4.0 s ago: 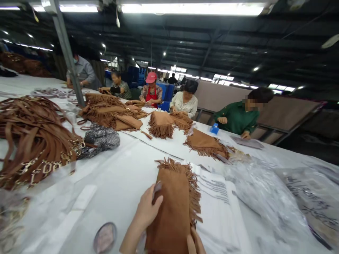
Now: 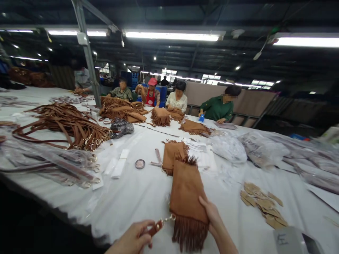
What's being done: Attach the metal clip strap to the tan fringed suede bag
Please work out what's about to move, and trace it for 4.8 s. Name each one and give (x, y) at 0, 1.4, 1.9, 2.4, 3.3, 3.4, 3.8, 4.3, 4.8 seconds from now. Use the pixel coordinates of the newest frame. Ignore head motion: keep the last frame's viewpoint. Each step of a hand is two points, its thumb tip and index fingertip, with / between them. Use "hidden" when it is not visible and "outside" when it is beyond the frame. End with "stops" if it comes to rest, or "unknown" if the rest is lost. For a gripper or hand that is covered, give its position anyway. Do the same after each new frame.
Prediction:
tan fringed suede bag: (188, 198) (185, 211) stops
metal clip strap in clear sleeve: (153, 231) outside outside outside outside outside outside outside outside
left hand: (153, 237)/(158, 229) (158, 243)/outside (155, 249)/outside (165, 234)/(157, 251) (165, 225)/(162, 235) (165, 224)/(162, 233) (164, 224)/(162, 230) (168, 236)/(164, 243) (167, 239)/(163, 244)
right hand: (200, 194)/(196, 193) (164, 237)/(159, 234) (162, 237)/(157, 233) (165, 241)/(162, 224) (167, 234)/(166, 225) (167, 231)/(165, 226) (165, 234)/(160, 228) (167, 230)/(163, 232) (166, 232)/(162, 236)

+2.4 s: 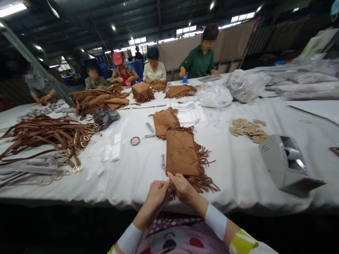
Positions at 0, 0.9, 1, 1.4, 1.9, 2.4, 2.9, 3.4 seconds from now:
metal clip strap in clear sleeve: (162, 200) (158, 202) (158, 202) (159, 206) (164, 204) (167, 195) (166, 190) (161, 200)
left hand: (171, 179)/(169, 192) (171, 174)/(170, 181) (170, 173)/(170, 180) (171, 174)/(170, 178) (173, 179)/(173, 185) (174, 182)/(173, 187) (169, 170)/(168, 179) (161, 173)/(164, 180)
right hand: (174, 183)/(167, 174) (173, 178)/(171, 173) (172, 177)/(171, 174) (173, 180)/(167, 178) (172, 176)/(171, 179) (173, 179)/(171, 182) (171, 176)/(172, 186) (164, 171)/(167, 179)

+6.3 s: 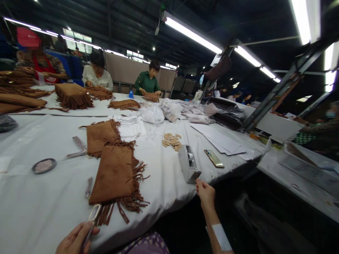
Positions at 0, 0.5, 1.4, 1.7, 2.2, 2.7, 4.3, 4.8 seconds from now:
tan fringed suede bag: (102, 135) (102, 135) (102, 135) (102, 135) (102, 135) (102, 135) (102, 135) (92, 129)
metal clip strap in clear sleeve: (88, 231) (89, 242) (97, 222) (93, 220) (83, 253) (86, 224) hidden hidden
small piece of clear tape: (197, 181) (143, 196) (97, 208) (94, 209) hidden hidden hidden hidden
left hand: (96, 218)/(98, 224) (93, 211)/(96, 220) (94, 210)/(97, 218) (90, 215)/(95, 210) (90, 209)/(91, 220) (86, 211)/(89, 221) unknown
right hand: (197, 176)/(196, 181) (144, 193)/(145, 198) (91, 209)/(102, 215) (90, 209)/(98, 216) (89, 214)/(93, 217) (99, 207)/(104, 202) unknown

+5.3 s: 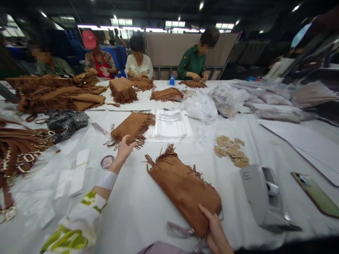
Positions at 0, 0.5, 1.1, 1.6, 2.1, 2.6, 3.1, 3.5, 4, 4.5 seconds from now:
tan fringed suede bag: (183, 190) (182, 191) (179, 190) (180, 195) (184, 194) (187, 193) (186, 196) (186, 197) stops
metal clip strap in clear sleeve: (199, 247) (199, 247) hidden hidden hidden (147, 229) (136, 244) stops
left hand: (141, 147)/(138, 140) (179, 218)/(190, 201) (190, 216)/(196, 202) (186, 229)/(197, 217) (166, 230)/(164, 210) (167, 241)/(169, 241) (139, 195)/(147, 185) (151, 175)/(160, 169) (153, 183)/(164, 177) (150, 186)/(149, 181)
right hand: (199, 205)/(200, 198) (196, 200)/(194, 194) (224, 215)/(222, 204) (202, 205)/(204, 192) unknown

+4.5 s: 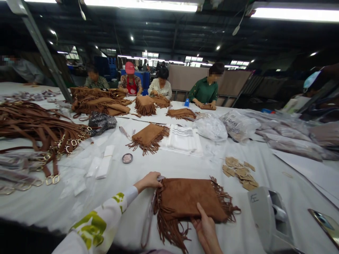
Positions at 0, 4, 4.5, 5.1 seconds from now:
tan fringed suede bag: (192, 200) (177, 189) stops
metal clip strap in clear sleeve: (148, 220) (138, 208) (119, 222) (125, 218)
small white strip: hidden (192, 173) (157, 216) (157, 191)
left hand: (160, 185)/(159, 181) (139, 212)/(139, 204) (158, 215)/(156, 229) (140, 202)/(143, 198)
right hand: (196, 202)/(199, 201) (196, 172)/(194, 174) (159, 217)/(156, 218) (160, 190)/(160, 193)

